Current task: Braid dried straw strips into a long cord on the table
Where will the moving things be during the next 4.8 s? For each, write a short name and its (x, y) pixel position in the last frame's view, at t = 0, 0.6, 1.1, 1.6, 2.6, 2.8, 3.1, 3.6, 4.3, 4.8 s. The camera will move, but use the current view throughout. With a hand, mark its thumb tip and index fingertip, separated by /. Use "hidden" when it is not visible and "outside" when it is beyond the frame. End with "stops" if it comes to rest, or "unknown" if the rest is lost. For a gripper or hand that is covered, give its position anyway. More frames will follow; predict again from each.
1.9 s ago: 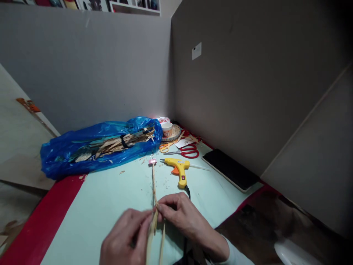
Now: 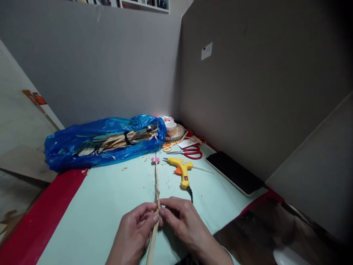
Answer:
left hand: (179, 210)/(178, 209) (169, 213)/(171, 227) unknown
right hand: (176, 208)/(172, 219) (177, 209)/(176, 216) (175, 210)/(175, 217) (174, 207)/(175, 214) (182, 217)/(179, 226) (179, 222)/(172, 229) (182, 236)/(174, 222) (174, 221)/(171, 219) (172, 213)/(175, 224) (174, 213)/(172, 224)

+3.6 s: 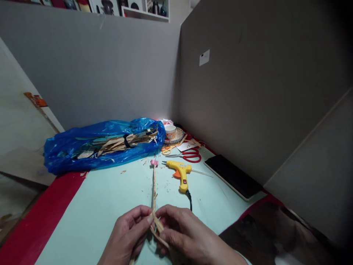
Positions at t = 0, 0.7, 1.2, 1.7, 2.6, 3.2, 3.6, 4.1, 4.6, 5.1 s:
braided straw cord: (154, 205) (153, 208) (152, 208) (154, 209) (159, 210) (154, 210) (153, 212) (155, 210) (157, 208) (160, 206)
left hand: (171, 211)/(171, 216) (171, 218)/(170, 226) unknown
right hand: (172, 226)/(169, 223) (170, 217)/(173, 229) (172, 217)/(170, 229) (172, 218)/(170, 230) (178, 241)/(175, 246) (174, 217)/(170, 226) (171, 221)/(172, 242) (174, 222)/(170, 241) (174, 220)/(172, 249) (179, 223)/(177, 245)

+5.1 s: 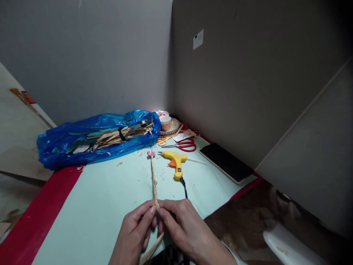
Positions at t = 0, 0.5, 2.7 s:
left hand: (174, 204)/(178, 201) (174, 203)/(178, 205) (167, 206)/(169, 205)
right hand: (174, 207)/(172, 226) (182, 207)/(183, 220) (169, 209)/(168, 231)

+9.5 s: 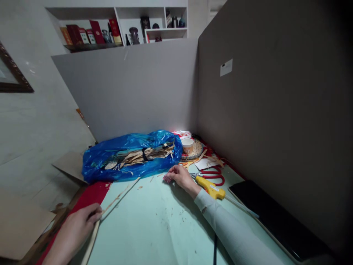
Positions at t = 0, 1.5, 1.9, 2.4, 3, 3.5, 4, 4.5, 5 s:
braided straw cord: (113, 204) (163, 178) (165, 178) (167, 184) (167, 185) (168, 183) (169, 183) stops
left hand: (122, 206)/(119, 215) (180, 182)/(183, 179) (181, 184)/(184, 183) (185, 189)/(182, 192) (184, 192)/(185, 191) (182, 189)/(184, 192) (180, 194)/(185, 196) (183, 197)/(187, 201) (189, 188)/(185, 196)
right hand: (181, 174)/(183, 174) (183, 171)/(184, 172) (183, 171)/(183, 172) (187, 174)/(185, 171) (185, 186)/(183, 190) (186, 190)/(183, 194) (185, 190)/(181, 194) (184, 187)/(183, 193) (190, 191)/(187, 196)

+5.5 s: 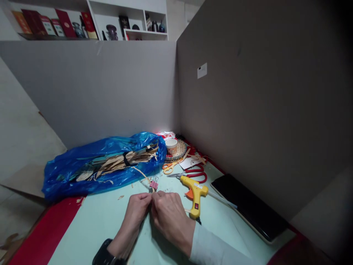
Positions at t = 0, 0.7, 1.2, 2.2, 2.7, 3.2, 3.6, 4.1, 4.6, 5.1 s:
left hand: (171, 196)/(168, 203) (172, 195)/(170, 198) (172, 198)/(168, 199) (170, 195)/(169, 195) (173, 196)/(170, 204) (170, 195)/(173, 200) (172, 198)/(173, 203) (167, 198)/(167, 204) (171, 218)/(179, 211) (176, 197)/(175, 199)
right hand: (172, 203)/(168, 204) (170, 194)/(170, 199) (173, 195)/(171, 206) (171, 197)/(166, 209) (176, 199)/(173, 207) (167, 215)/(164, 212) (172, 192)/(169, 202) (173, 198)/(174, 209) (170, 197)/(170, 208) (173, 198)/(170, 207)

